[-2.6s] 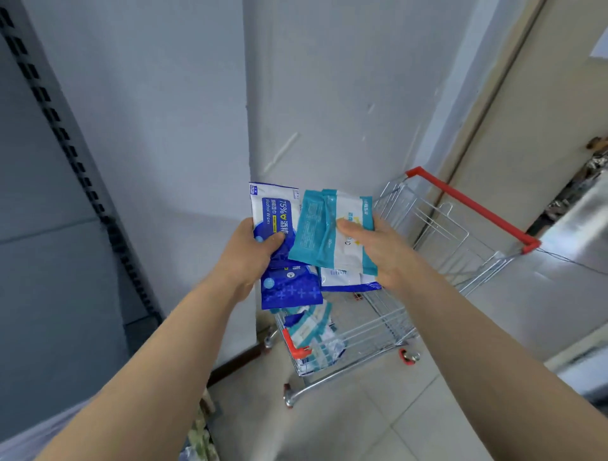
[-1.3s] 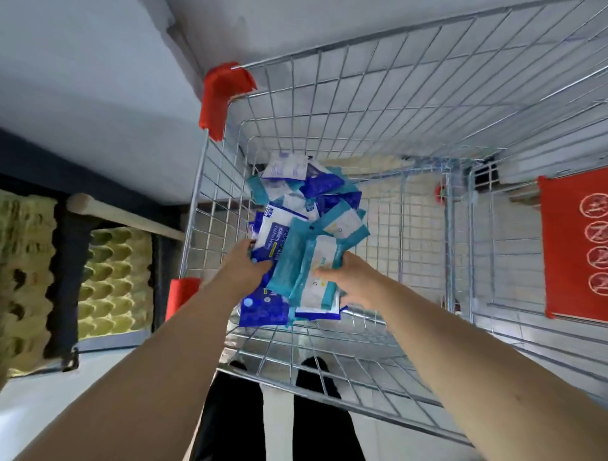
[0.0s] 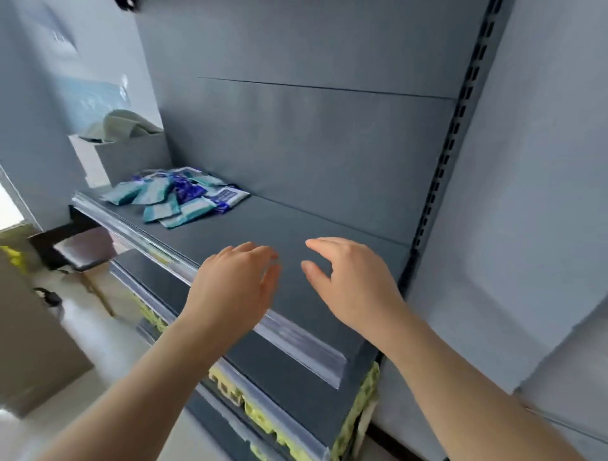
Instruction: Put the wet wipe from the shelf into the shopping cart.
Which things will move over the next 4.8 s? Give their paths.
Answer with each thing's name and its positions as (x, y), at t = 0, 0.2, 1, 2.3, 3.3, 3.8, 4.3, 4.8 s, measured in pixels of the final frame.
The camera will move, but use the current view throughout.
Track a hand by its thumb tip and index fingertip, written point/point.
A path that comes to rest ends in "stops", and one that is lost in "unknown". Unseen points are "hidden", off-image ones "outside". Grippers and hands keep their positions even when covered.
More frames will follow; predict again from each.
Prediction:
bunch of mostly teal wipe packs: (185, 202) (185, 202) (183, 206) (175, 188) (204, 194) (321, 272) outside outside
left hand: (274, 259)/(275, 265) (193, 223)/(198, 222) (169, 194)/(158, 185) (164, 187)/(164, 179) (202, 188)/(206, 182) (318, 229)/(320, 238) outside/(600, 426) outside/(596, 455)
right hand: (304, 257)/(303, 233) (220, 218)/(227, 200) (184, 211)/(209, 204) (197, 190)/(205, 187) (227, 203)/(233, 196) (353, 290)/(378, 283) outside outside

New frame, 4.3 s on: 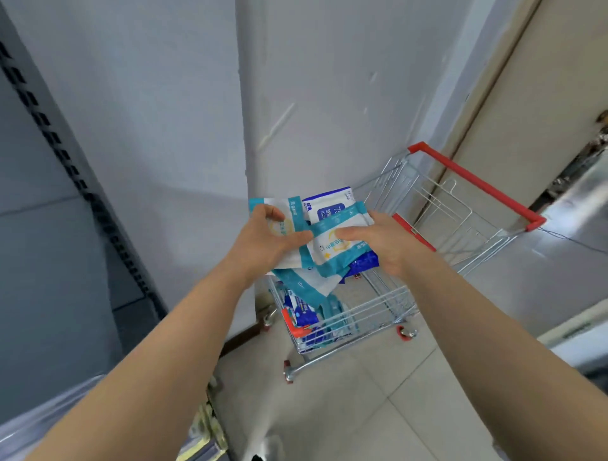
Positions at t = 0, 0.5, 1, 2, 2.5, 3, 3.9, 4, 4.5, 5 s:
bunch of mostly teal wipe packs: (315, 242) (324, 256) (311, 288) (320, 263) hidden hidden hidden hidden hidden hidden
left hand: (312, 232)/(286, 219) (315, 258)/(294, 234) (305, 298)/(284, 288) (255, 254)/(242, 252) outside unknown
right hand: (335, 236)/(335, 223) (338, 257)/(335, 250) (322, 287)/(320, 281) (268, 247)/(258, 239) outside unknown

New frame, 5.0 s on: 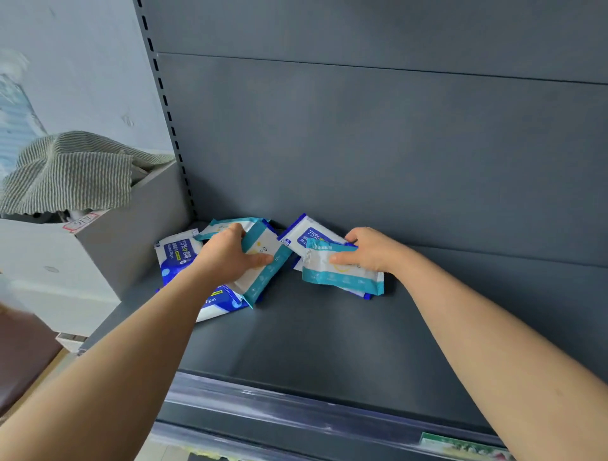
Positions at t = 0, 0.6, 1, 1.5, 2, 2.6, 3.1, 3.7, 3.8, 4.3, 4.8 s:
bunch of teal and blue wipe packs: (283, 263) (247, 261) (222, 243) (224, 244) (243, 254) (420, 287) outside outside outside outside outside
left hand: (273, 256)/(245, 242) (210, 274)/(185, 267) (179, 234)/(148, 237) (201, 233)/(173, 237) (231, 238)/(214, 236) (401, 262)/(385, 253) outside outside outside outside outside
right hand: (329, 261)/(343, 252) (290, 227)/(298, 236) (264, 213)/(273, 218) (250, 232)/(259, 234) (267, 241)/(276, 239) (443, 270)/(446, 267) outside outside outside outside outside

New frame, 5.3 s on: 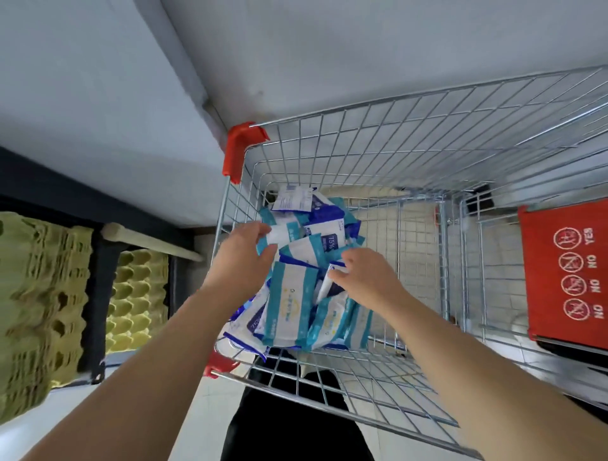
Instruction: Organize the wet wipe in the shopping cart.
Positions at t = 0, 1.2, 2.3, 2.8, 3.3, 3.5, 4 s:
pair of blue alcohol wipe packs: hidden (335, 216) (465, 228) (446, 227) (452, 229) stops
blue alcohol wipe pack: (293, 198) (295, 201) (409, 199) (414, 222) stops
blue alcohol wipe pack: hidden (371, 300) (371, 300) (371, 300) (371, 300) (373, 299) (410, 250)
small stack of teal wipe packs: hidden (381, 324) (381, 324) (381, 324) (381, 324) (383, 329) (403, 317)
left hand: (273, 243)/(269, 227) (293, 216)/(289, 217) (389, 203)/(403, 194) (408, 228)/(414, 222) (378, 287)/(378, 270) (374, 300)/(372, 284) (405, 240)/(414, 234)
right hand: (334, 269)/(352, 274) (338, 202)/(344, 192) (467, 224)/(465, 218) (444, 236)/(440, 227) (404, 309)/(397, 288) (395, 321)/(385, 301) (424, 253)/(425, 241)

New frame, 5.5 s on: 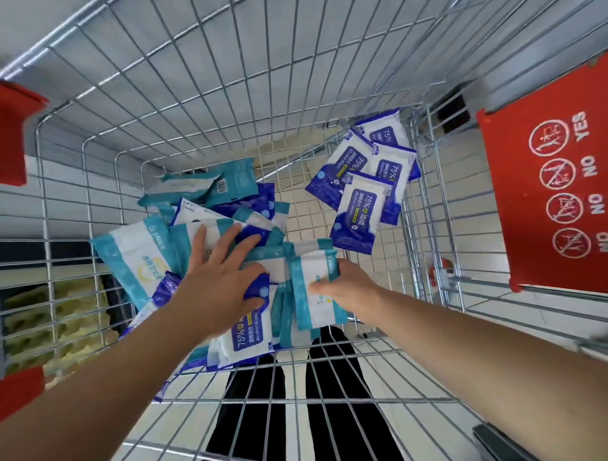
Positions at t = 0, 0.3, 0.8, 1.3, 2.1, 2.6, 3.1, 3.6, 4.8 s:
small stack of teal wipe packs: (315, 287) (313, 294) (360, 272) (427, 282) (421, 273) stops
teal and white wipe pack: (271, 266) (271, 266) (284, 271) (362, 270) (366, 267) stops
blue alcohol wipe pack: (247, 323) (247, 323) (247, 323) (247, 323) (301, 315) (329, 260) (397, 149) stops
blue alcohol wipe pack: hidden hidden hidden hidden (279, 295) (293, 250) (344, 157) (341, 163) (341, 163)
teal and white wipe pack: hidden hidden hidden (306, 243) (306, 243) (306, 243) (306, 243) (321, 243) (285, 304)
left hand: (261, 307)/(259, 278) (264, 292)/(275, 237) (284, 257)/(280, 247) (354, 251)/(343, 247) (277, 286)/(277, 264) (278, 236)/(281, 235) (337, 190)/(355, 182) (256, 209)/(246, 166) (211, 253)/(215, 242)
right hand: (312, 291)/(313, 283) (309, 295)/(305, 287) (358, 277)/(350, 255) (428, 284)/(418, 271) (330, 295)/(317, 266) (345, 249)/(350, 242) (407, 177)/(405, 177) (321, 256)/(325, 239) (291, 314)/(298, 294)

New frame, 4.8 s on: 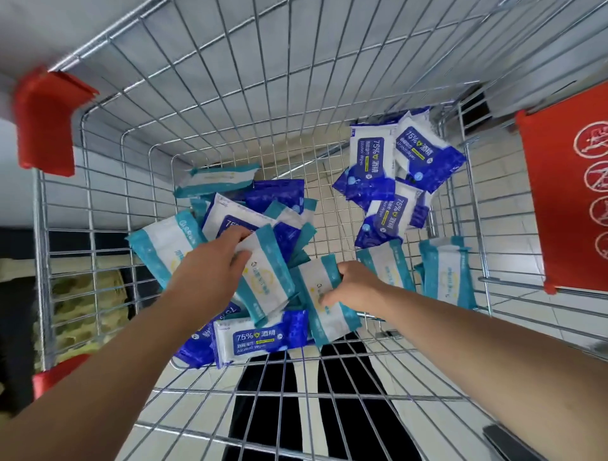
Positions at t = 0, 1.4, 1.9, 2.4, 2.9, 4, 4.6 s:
teal and white wipe pack: (325, 298) (462, 274) (456, 275) stops
teal and white wipe pack: (262, 274) (396, 282) (391, 285) stops
blue alcohol wipe pack: (260, 336) hidden (267, 333) (303, 246) (383, 158) (375, 154) (375, 154)
white-backed blue wipe pack: hidden (336, 308) (326, 297) (349, 239) (417, 143) stops
blue alcohol wipe pack: (271, 195) (271, 195) (271, 195) (271, 195) (271, 195) (271, 195) (282, 188)
left hand: (248, 247)/(251, 236) (380, 274)/(376, 253) (283, 327)/(293, 296) (299, 241)/(286, 229) (372, 183)/(351, 163) (276, 182)/(271, 165) (261, 174)/(260, 169)
right hand: (319, 309)/(325, 290) (451, 275)/(456, 237) (333, 287)/(325, 248) (370, 229)/(373, 219) (425, 204)/(435, 193) (344, 178)/(340, 160) (299, 179)/(293, 172)

